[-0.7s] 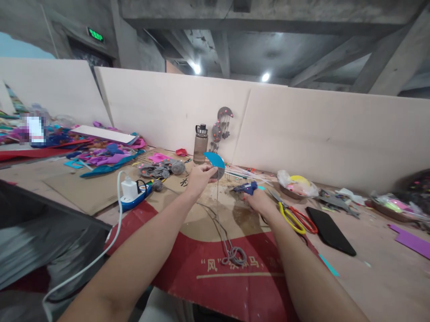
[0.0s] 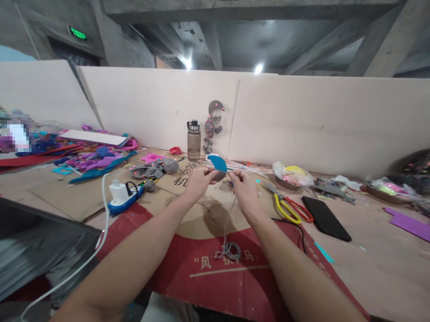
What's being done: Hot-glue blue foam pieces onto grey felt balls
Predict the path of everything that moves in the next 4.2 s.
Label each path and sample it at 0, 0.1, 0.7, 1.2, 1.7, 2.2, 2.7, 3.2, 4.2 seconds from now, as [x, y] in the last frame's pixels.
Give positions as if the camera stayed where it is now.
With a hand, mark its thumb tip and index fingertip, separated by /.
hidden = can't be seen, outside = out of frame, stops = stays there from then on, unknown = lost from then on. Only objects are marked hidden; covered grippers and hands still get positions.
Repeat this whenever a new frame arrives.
blue foam crescent partly wrapped in grey yarn: [218, 166] [219, 167] [221, 168] [219, 167] [222, 165] [223, 167] [223, 167] [232, 168] [227, 166]
left hand: [220, 172]/[220, 174] [221, 171]/[221, 174] [221, 171]/[220, 173] [218, 170]/[217, 171] [219, 170]/[220, 170] [222, 173]/[218, 174] [231, 177]/[223, 174] [226, 174]/[221, 171] [219, 168]/[216, 169]

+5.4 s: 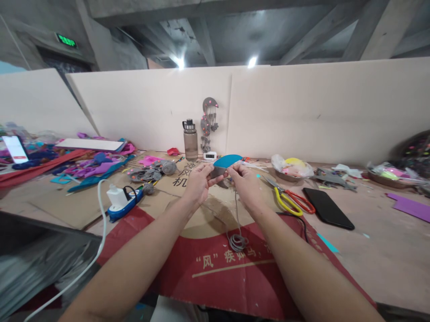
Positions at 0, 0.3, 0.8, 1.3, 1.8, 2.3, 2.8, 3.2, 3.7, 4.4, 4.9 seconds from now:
left hand: [215, 166]/[216, 167] [217, 168]/[216, 169] [226, 177]/[229, 177] [223, 173]/[219, 176] [224, 172]/[218, 173] [220, 169]/[214, 172] [220, 169]/[215, 173] [219, 169]/[213, 172] [215, 170]/[215, 169] [217, 171]/[218, 171] [220, 173]/[221, 172]

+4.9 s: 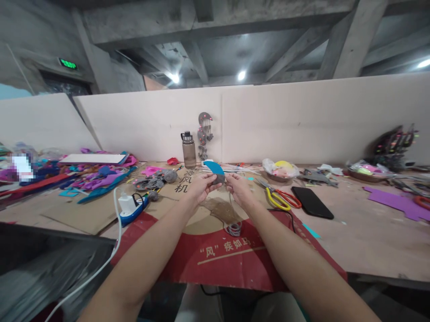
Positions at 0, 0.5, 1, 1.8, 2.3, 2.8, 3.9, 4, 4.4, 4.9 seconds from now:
blue foam crescent partly wrapped in grey yarn: [216, 172] [222, 167] [222, 170] [209, 167] [204, 164] [202, 165] [197, 166] stops
dark blue hot glue gun: hidden hidden hidden hidden [235, 187] hidden [225, 168] stops
left hand: [217, 177]/[218, 176] [222, 171]/[223, 172] [223, 175]/[224, 174] [213, 169]/[212, 171] [208, 164]/[206, 167] [206, 165]/[205, 167] [202, 166]/[201, 168] stops
right hand: [225, 174]/[227, 179] [230, 171]/[231, 176] [231, 173]/[232, 178] [222, 178]/[224, 184] [235, 193]/[243, 194] unknown

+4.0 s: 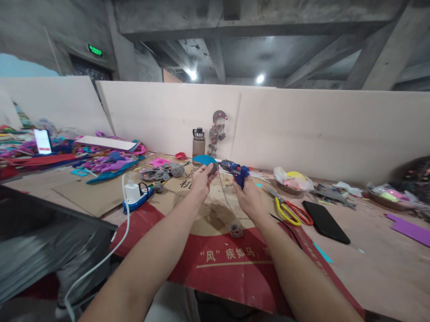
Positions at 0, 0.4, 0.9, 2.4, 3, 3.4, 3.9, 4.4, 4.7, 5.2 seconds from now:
blue foam crescent partly wrapped in grey yarn: [208, 164] [207, 164] [208, 163] [204, 159] [203, 158] [211, 160] [226, 165] [227, 168] stops
dark blue hot glue gun: [236, 170] [235, 170] [237, 169] [244, 166] [244, 166] [240, 188] [239, 190] [238, 194] stops
left hand: [212, 164]/[210, 167] [213, 164]/[210, 167] [213, 164]/[211, 167] [210, 160]/[209, 162] [209, 160]/[208, 161] [216, 162]/[214, 165] [231, 171]/[229, 173] [232, 172]/[230, 174] stops
right hand: [236, 182]/[235, 174] [235, 182]/[235, 175] [236, 181]/[236, 175] [242, 175]/[241, 176] [243, 177]/[242, 176] [240, 195]/[246, 195] [232, 177]/[236, 177] [239, 175]/[240, 179] [240, 174]/[240, 178] [237, 175]/[238, 180]

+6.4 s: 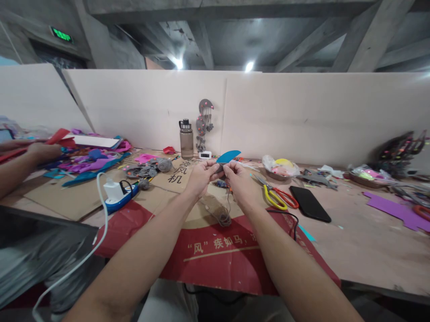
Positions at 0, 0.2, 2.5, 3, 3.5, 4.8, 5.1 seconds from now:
blue foam crescent partly wrapped in grey yarn: [226, 160] [226, 161] [226, 161] [223, 163] [219, 164] [218, 161] [217, 161]

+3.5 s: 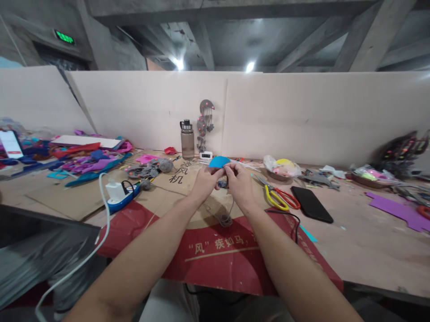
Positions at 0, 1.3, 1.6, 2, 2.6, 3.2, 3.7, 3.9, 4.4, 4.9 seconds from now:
bundle of grey yarn: [226, 220] [228, 219] [229, 216] stops
left hand: [225, 169]/[228, 169] [221, 167]/[219, 167] [219, 163]/[215, 165] [221, 165]/[219, 166] [216, 164]/[211, 165] [217, 165]/[212, 166] [217, 165]/[213, 166] [217, 165]/[213, 166] stops
right hand: [227, 167]/[224, 170] [228, 168]/[227, 170] [229, 167]/[228, 169] [232, 165]/[231, 167] [231, 167]/[230, 168] [232, 165]/[232, 167] [233, 165]/[233, 167] [233, 165]/[233, 167] [232, 164]/[232, 168] [226, 164]/[229, 170]

